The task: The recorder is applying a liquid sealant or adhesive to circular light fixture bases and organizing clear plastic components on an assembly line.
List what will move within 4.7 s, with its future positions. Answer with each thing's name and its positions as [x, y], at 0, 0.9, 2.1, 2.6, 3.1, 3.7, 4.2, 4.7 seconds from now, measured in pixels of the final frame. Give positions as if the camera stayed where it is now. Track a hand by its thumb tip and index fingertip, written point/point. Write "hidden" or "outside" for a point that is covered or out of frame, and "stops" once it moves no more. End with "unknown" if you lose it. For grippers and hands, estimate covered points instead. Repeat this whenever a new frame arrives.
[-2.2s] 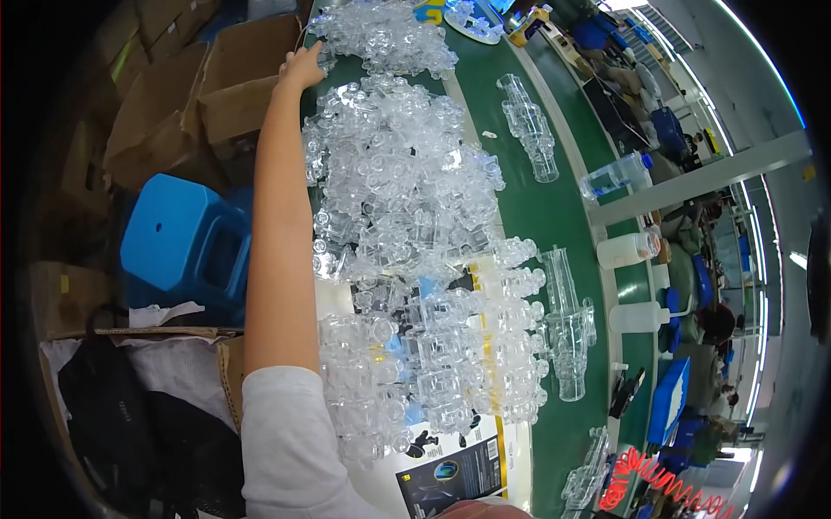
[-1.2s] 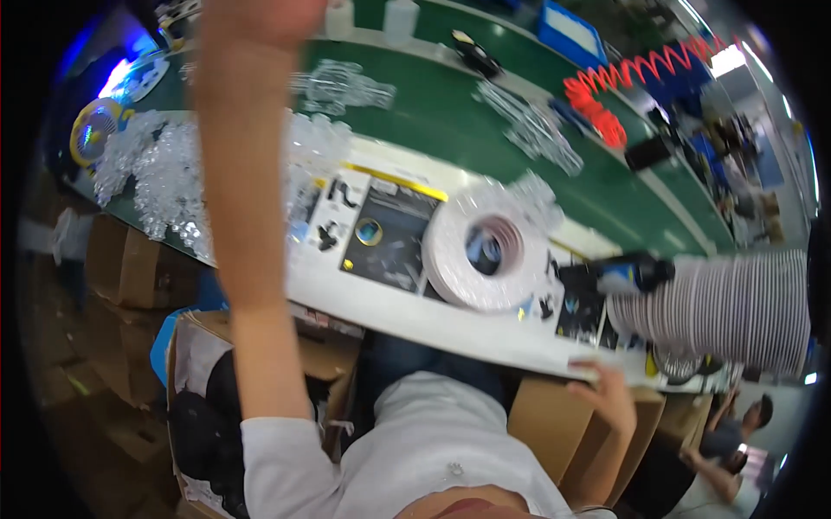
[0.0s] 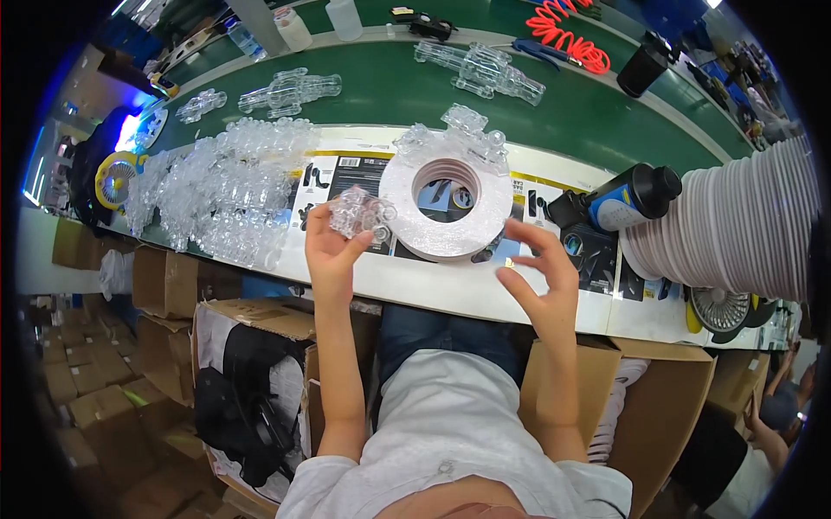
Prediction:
clear plastic crystal piece: [360, 215] [431, 238] [381, 186] [385, 184] [385, 185] [387, 191] [382, 185] [380, 185]
left hand: [374, 235]/[341, 198] [442, 253]/[419, 212] [395, 186]/[375, 168] [397, 185]/[378, 166] [399, 186]/[380, 168] [396, 209]/[377, 164] [397, 207]/[369, 165] [391, 213]/[366, 165]
right hand: [501, 272]/[512, 226] [483, 298]/[501, 245] [518, 311]/[523, 286] [519, 308]/[524, 285] [524, 309]/[530, 286] [532, 307]/[538, 287] [541, 306]/[547, 285] unknown

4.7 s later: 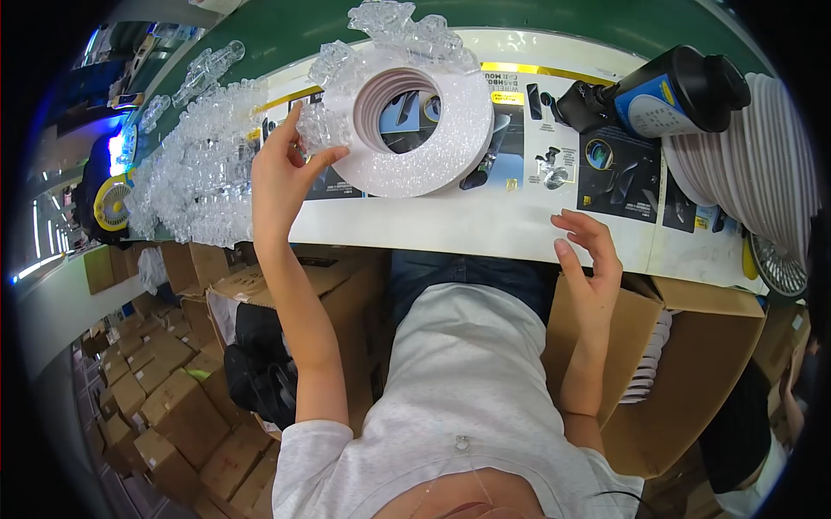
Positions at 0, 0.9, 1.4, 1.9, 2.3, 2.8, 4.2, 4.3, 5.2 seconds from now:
clear plastic crystal piece: [322, 126] [328, 122] [343, 115] [345, 115] [348, 115] [348, 117] outside outside outside
white glittery ring base with clear crystals: [405, 115] [405, 115] [405, 115] [405, 115] [405, 115] [404, 113] outside outside outside
left hand: [343, 155]/[301, 108] [330, 156]/[305, 109] [340, 150]/[317, 104] [343, 148]/[322, 101] [345, 150]/[325, 101] [343, 158]/[297, 107] [313, 177]/[291, 154] [320, 185]/[299, 160] [318, 212]/[298, 186]

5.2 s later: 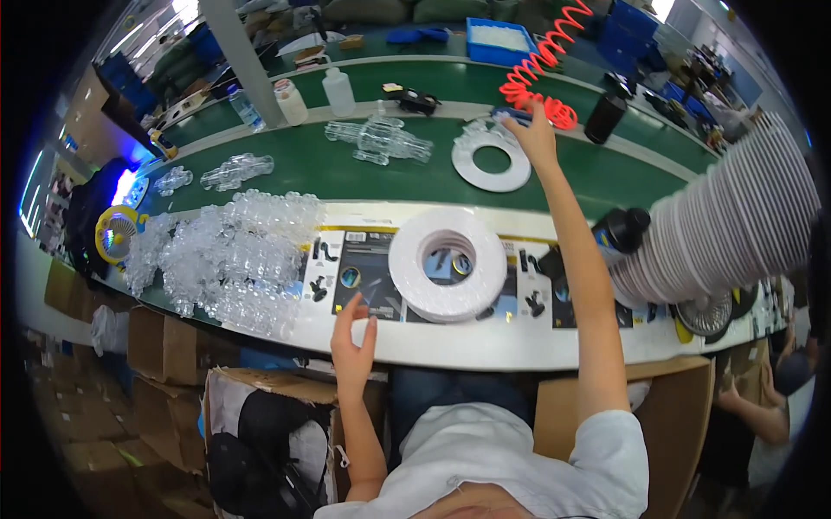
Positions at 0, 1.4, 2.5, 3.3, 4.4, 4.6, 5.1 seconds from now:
black glue squeeze bottle with nozzle: [551, 263] [554, 237] [554, 214] [530, 215] stops
left hand: [370, 321]/[357, 296] [440, 360]/[441, 338] [371, 337]/[369, 321] stops
right hand: [502, 121]/[522, 104] [552, 262]/[563, 239] [557, 199]/[559, 189] [523, 207]/[533, 195] [517, 210]/[531, 199] stops

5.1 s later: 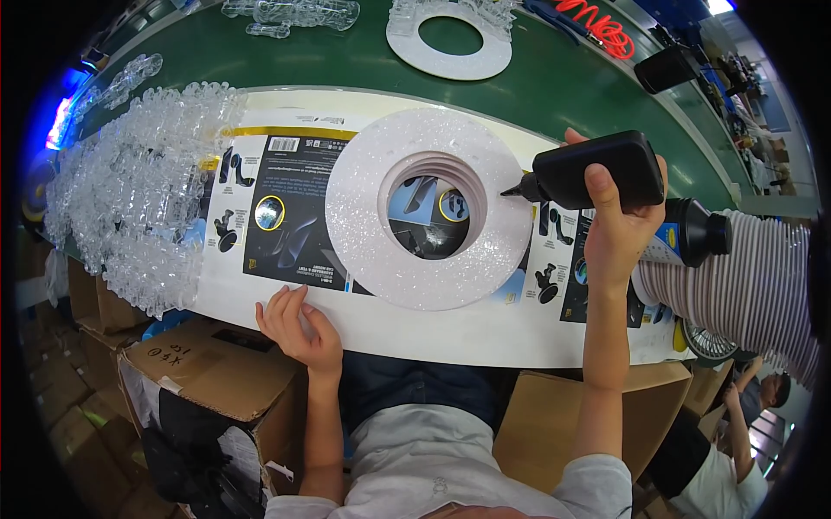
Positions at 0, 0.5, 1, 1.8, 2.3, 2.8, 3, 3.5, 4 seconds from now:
black glue squeeze bottle with nozzle: [592, 173] [590, 170] [600, 177] [632, 201] [621, 200] [619, 202] [620, 202] [616, 198] [618, 195]
right hand: [589, 164]/[610, 151] [588, 160]/[608, 148] [602, 168]/[622, 151] [653, 192]/[658, 170] [636, 188]/[644, 171] [631, 190]/[641, 178] [632, 191]/[642, 181] [627, 188]/[640, 178] [623, 184]/[640, 172]

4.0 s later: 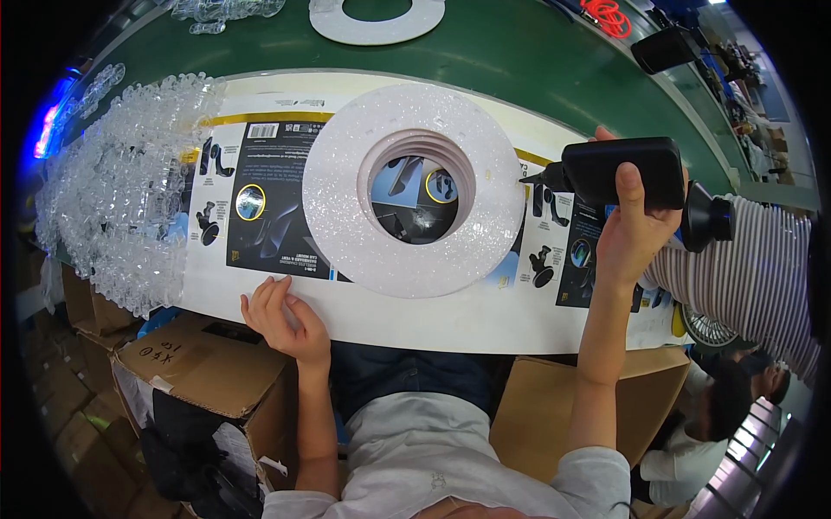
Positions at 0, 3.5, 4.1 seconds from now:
black glue squeeze bottle with nozzle: [615, 174] [613, 230] [645, 247]
right hand: [622, 162]/[640, 150] [620, 234]/[638, 195] [667, 260]/[668, 208]

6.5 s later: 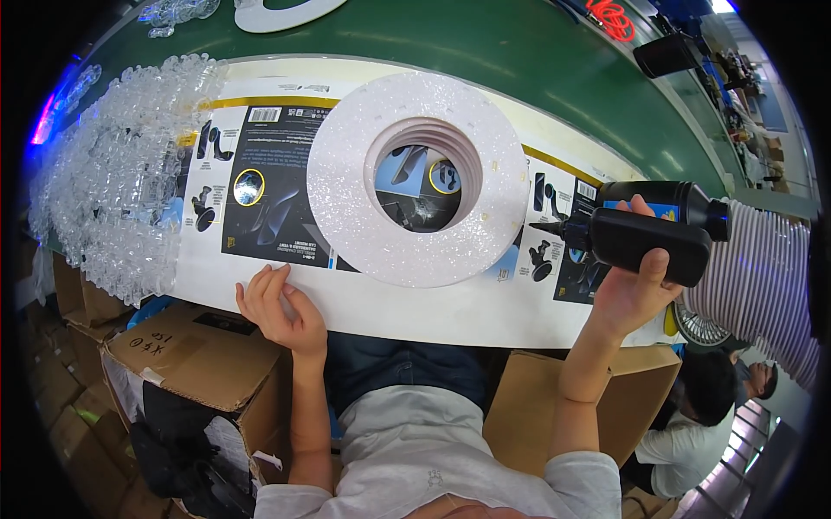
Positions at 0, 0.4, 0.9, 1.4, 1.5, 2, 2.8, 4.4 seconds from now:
black glue squeeze bottle with nozzle: [641, 245] [649, 230] [610, 112] [578, 105] [579, 106] [574, 108] [571, 106] [549, 81]
right hand: [656, 255]/[668, 208] [673, 237]/[678, 199] [628, 98]/[634, 84] [586, 90]/[601, 79] [586, 91]/[603, 81] [579, 93]/[601, 87] [576, 91]/[598, 84] [545, 65]/[581, 55]

